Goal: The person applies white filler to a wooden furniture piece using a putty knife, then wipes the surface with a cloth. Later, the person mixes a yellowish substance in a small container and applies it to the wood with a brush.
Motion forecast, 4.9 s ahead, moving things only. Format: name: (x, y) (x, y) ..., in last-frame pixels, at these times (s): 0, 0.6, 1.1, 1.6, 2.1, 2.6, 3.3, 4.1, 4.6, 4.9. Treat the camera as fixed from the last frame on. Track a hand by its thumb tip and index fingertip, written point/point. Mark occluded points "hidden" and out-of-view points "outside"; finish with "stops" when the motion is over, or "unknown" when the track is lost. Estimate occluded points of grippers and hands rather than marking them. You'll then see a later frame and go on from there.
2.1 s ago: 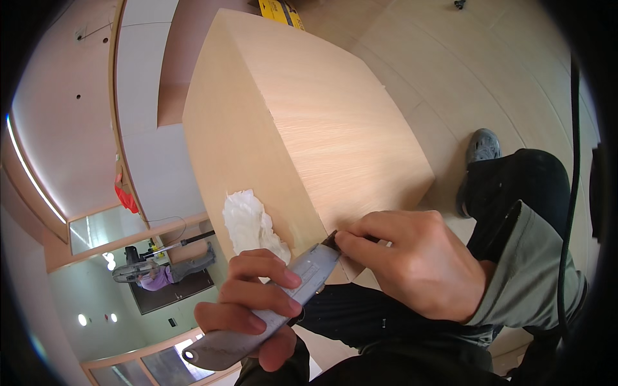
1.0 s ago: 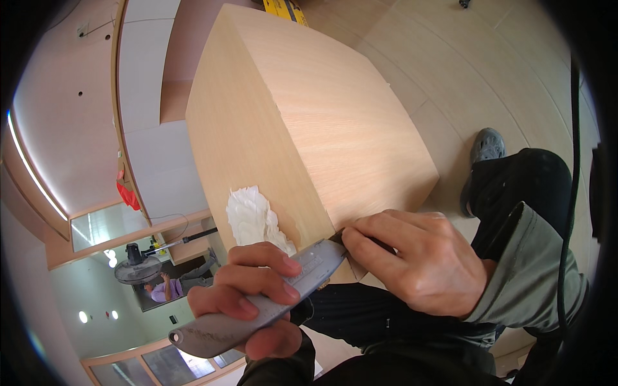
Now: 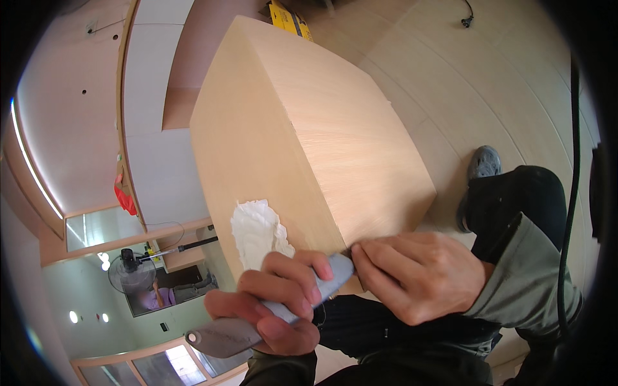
gray utility knife: (277, 308) (282, 309) (278, 309) (281, 308) (279, 304) (277, 301) (265, 290) (266, 280) (268, 285) (269, 290)
left hand: (263, 328)/(264, 306) (273, 336)/(275, 309) (267, 331)/(271, 306) (261, 326)/(268, 305) (259, 335)/(257, 305) (266, 317)/(266, 296) (252, 299)/(255, 279) (255, 290)/(264, 266) (243, 295)/(253, 276) (250, 302)/(257, 279)
right hand: (385, 278)/(373, 248) (380, 277)/(373, 249) (379, 280)/(371, 251) (378, 278)/(372, 250) (381, 275)/(372, 248) (371, 264)/(370, 243) (374, 259)/(361, 231) (381, 259)/(374, 232) (376, 264)/(372, 240) (376, 263)/(371, 237)

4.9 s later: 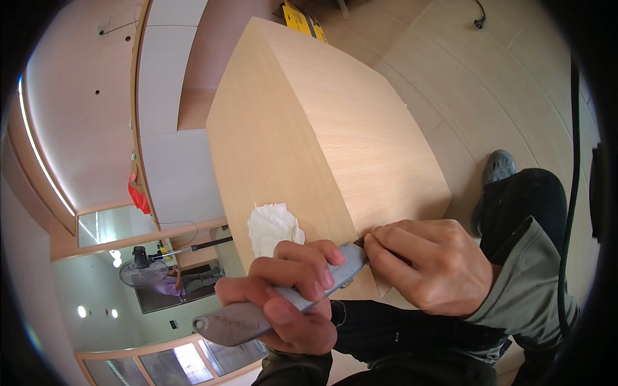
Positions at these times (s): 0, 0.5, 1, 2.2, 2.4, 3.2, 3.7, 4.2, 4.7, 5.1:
gray utility knife: (288, 297) (285, 297) (255, 333) (209, 349) (207, 355) (207, 350) (206, 341) (209, 340) (213, 346) (219, 350)
round white cloth: (275, 232) (275, 232) (275, 232) (278, 255) (337, 245) (364, 228) (369, 224) (399, 264) (285, 212) (288, 223)
left hand: (268, 309)/(276, 285) (265, 303)/(277, 282) (208, 355)/(226, 350) (185, 355)/(197, 351) (190, 360)/(199, 357) (184, 355)/(193, 351) (184, 347)/(192, 345) (188, 345)/(194, 344) (199, 352)/(205, 349) (201, 354)/(212, 354)
right hand: (393, 269)/(389, 243) (392, 269)/(390, 244) (407, 261)/(382, 239) (277, 292)/(261, 248) (351, 283)/(334, 248) (372, 273)/(371, 225) (372, 272)/(369, 225) (395, 290)/(392, 266) (272, 267)/(260, 251) (418, 186)/(399, 172)

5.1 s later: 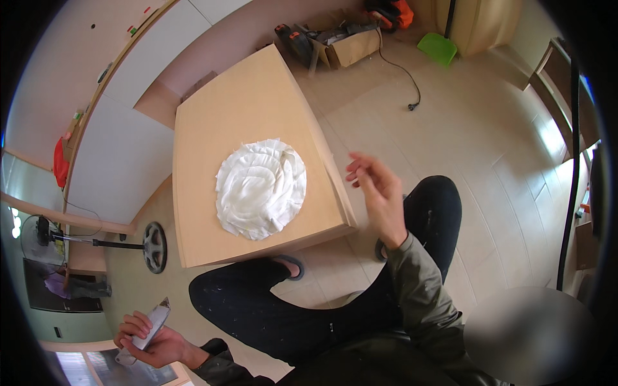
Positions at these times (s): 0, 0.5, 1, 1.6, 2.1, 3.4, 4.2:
gray utility knife: (145, 333) (184, 250) (203, 232) (203, 232) (206, 232) (202, 307) (202, 281)
round white cloth: (261, 188) (261, 188) (261, 188) (261, 188) (261, 188) (261, 188) (368, 143)
left hand: (123, 336)/(135, 339) (200, 246)/(196, 231) (229, 251)/(218, 217) (226, 251)/(217, 218) (230, 249)/(218, 216) (212, 287)/(207, 298) (213, 266)/(209, 282)
right hand: (361, 171)/(350, 162) (343, 219)/(327, 190) (353, 242)/(334, 213) (359, 257)/(341, 237) (359, 250)/(344, 233) (351, 231)/(343, 226) (371, 135)/(365, 137)

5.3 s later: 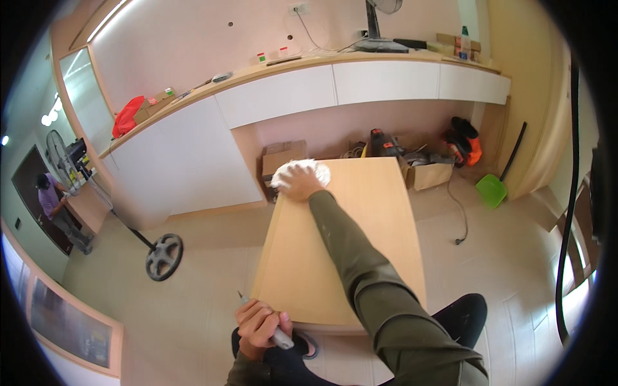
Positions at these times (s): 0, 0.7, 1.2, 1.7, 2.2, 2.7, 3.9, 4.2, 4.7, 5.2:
gray utility knife: (265, 323) (236, 316) (248, 322) (256, 313) (257, 311) (260, 303) (256, 312) (255, 313) (248, 320) (239, 314)
round white cloth: (300, 176) (374, 251) (384, 247) (380, 248) (378, 249) (373, 252) (373, 275) stops
left hand: (281, 307)/(273, 321) (244, 311)/(243, 295) (258, 324)/(259, 302) (261, 316)/(260, 302) (273, 313)/(262, 306) (268, 305)/(261, 301) (256, 313)/(254, 315) (255, 314)/(255, 317) (260, 311)/(255, 312) (257, 310)/(253, 300)
right hand: (282, 185)/(285, 171) (377, 277)/(361, 252) (385, 266)/(375, 241) (384, 265)/(372, 242) (380, 268)/(373, 241) (376, 270)/(370, 243) (305, 313)/(301, 307) (306, 312)/(303, 308) (398, 286)/(398, 280) (416, 315)/(414, 303)

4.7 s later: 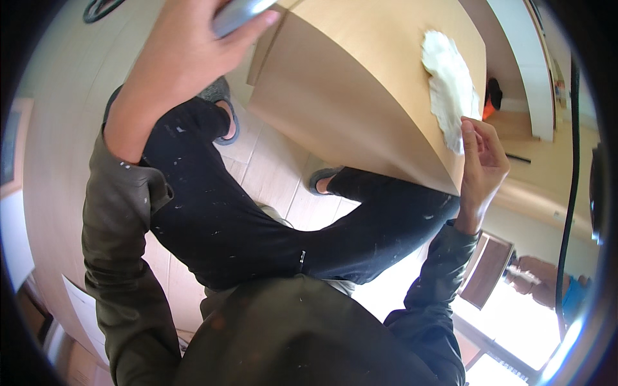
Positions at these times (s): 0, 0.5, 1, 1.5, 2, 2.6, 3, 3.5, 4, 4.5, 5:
gray utility knife: (238, 14) (269, 7) (276, 3) (267, 6) (234, 18) (293, 1) outside outside (53, 115) (107, 310) (22, 194)
round white cloth: (450, 89) (450, 89) (450, 89) (450, 89) (450, 89) (455, 87) (423, 84) (438, 79) (358, 34) (271, 9) outside
left hand: (284, 2)/(264, 5) (258, 11)/outside (253, 7)/outside (259, 9)/outside (268, 21)/(269, 6) (294, 41)/(302, 7) (291, 40)/(263, 12) (297, 63)/(270, 35) (149, 150)/(135, 156) (135, 294)/(135, 303) (67, 212)/(62, 207)
right hand: (464, 126)/(464, 120) (443, 172)/(453, 158) (437, 166)/(449, 153) (439, 159)/(443, 148) (456, 157)/(453, 157) (475, 138)/(477, 130) (442, 103)/(445, 100) (448, 108)/(448, 105) (392, 138)/(391, 137) (290, 16)/(301, 16) outside/(372, 5)

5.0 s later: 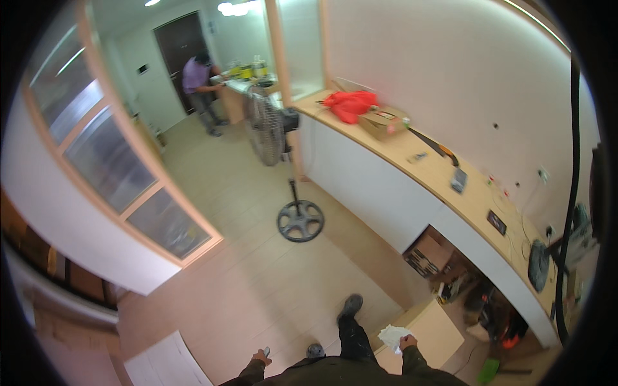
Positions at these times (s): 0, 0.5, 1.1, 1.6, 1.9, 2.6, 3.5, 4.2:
gray utility knife: (267, 352) (359, 226) (413, 147) (419, 151) (415, 148) stops
round white cloth: (393, 338) (426, 247) (434, 170) stops
left hand: (272, 360)/(261, 352) (348, 240)/(351, 227) (404, 161)/(407, 154) (412, 162)/(413, 156) (408, 157)/(408, 151) (355, 220)/(355, 218) (223, 361)/(221, 361) (248, 323)/(248, 330)
right hand: (399, 337)/(403, 340) (429, 254)/(431, 256) (436, 184)/(438, 182) (374, 280)/(374, 286) (373, 278)/(373, 284) (381, 335)/(380, 339) (344, 314)/(348, 311) (317, 266)/(320, 265)

